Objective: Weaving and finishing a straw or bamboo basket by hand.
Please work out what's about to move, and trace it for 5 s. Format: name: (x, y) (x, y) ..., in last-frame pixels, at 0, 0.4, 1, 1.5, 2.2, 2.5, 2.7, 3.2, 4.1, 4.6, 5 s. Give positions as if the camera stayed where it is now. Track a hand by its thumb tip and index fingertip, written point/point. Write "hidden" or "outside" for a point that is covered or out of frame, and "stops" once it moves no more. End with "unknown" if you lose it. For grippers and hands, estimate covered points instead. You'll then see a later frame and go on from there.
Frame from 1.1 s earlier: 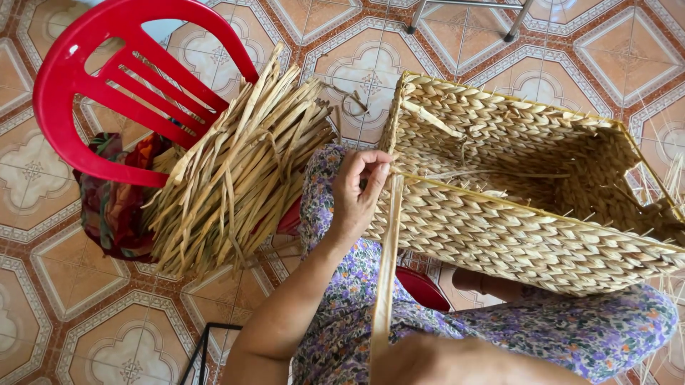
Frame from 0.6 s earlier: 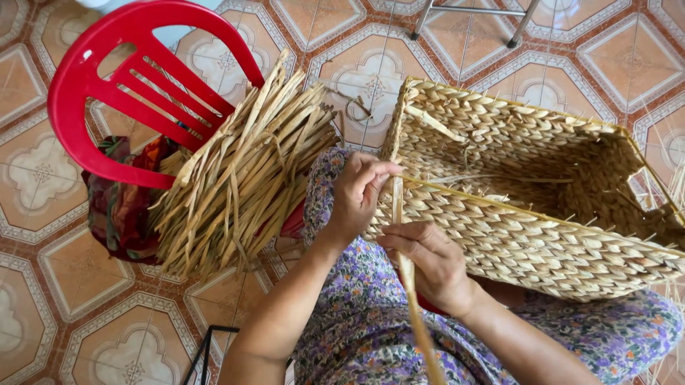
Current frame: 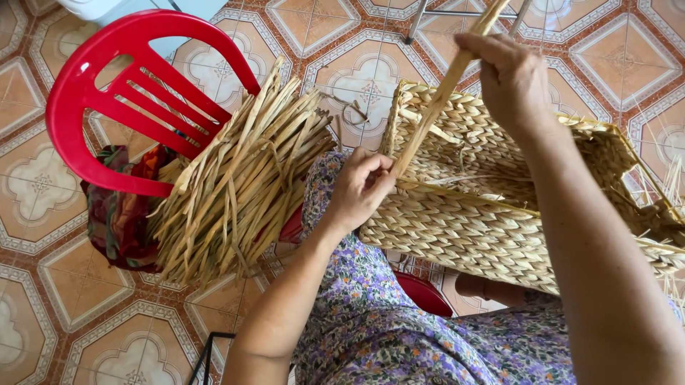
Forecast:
long flat dried straw strip: (442, 94) (435, 120) (426, 120) (428, 128) (395, 276) (450, 271) (479, 286) (450, 87) (423, 131) (447, 126) (432, 135)
left hand: (396, 173)/(389, 173) (405, 185)/(392, 173) (404, 185)/(390, 167) (403, 176)/(402, 174) (405, 171)/(394, 169) (402, 169)/(392, 166) (402, 169)/(398, 165) (413, 184)/(405, 188) (408, 165)/(413, 173) (417, 197)/(412, 176) (413, 195)/(404, 169)
right hand: (491, 44)/(477, 27) (458, 91)/(445, 102) (446, 90)/(434, 104) (429, 135)/(428, 136) (417, 272)/(398, 260) (430, 265)/(423, 254) (461, 284)/(454, 273) (470, 43)/outside (409, 155)/(402, 140) (471, 86)/(457, 101) (443, 108)/(435, 115)

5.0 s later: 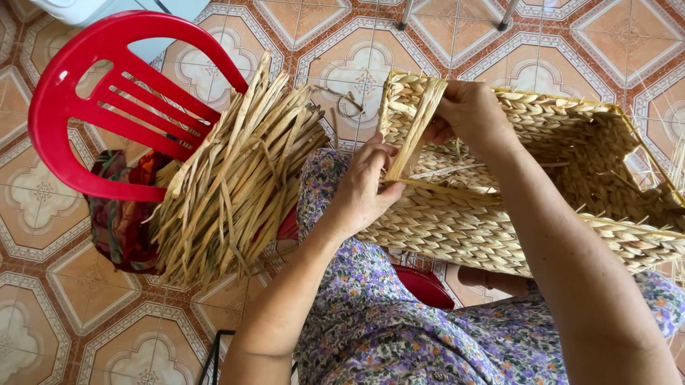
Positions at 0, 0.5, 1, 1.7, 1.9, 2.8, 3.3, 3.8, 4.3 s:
long flat dried straw strip: (420, 124) (413, 129) (413, 129) (408, 144) (399, 195) (432, 278) (450, 123) (418, 168) (432, 153)
left hand: (404, 187)/(392, 160) (404, 186)/(391, 145) (399, 186)/(396, 162) (389, 165)/(389, 173) (392, 165)/(388, 175) (399, 175)/(401, 171) (393, 173)/(404, 172) (401, 166)/(395, 176) (401, 160)/(394, 169)
right hand: (429, 95)/(422, 103) (420, 108)/(414, 118) (418, 117)/(409, 126) (400, 190)/(405, 179) (410, 246)/(410, 247) (409, 259)/(407, 241) (436, 118)/(439, 103) (429, 182)/(431, 166) (436, 203)/(439, 185)

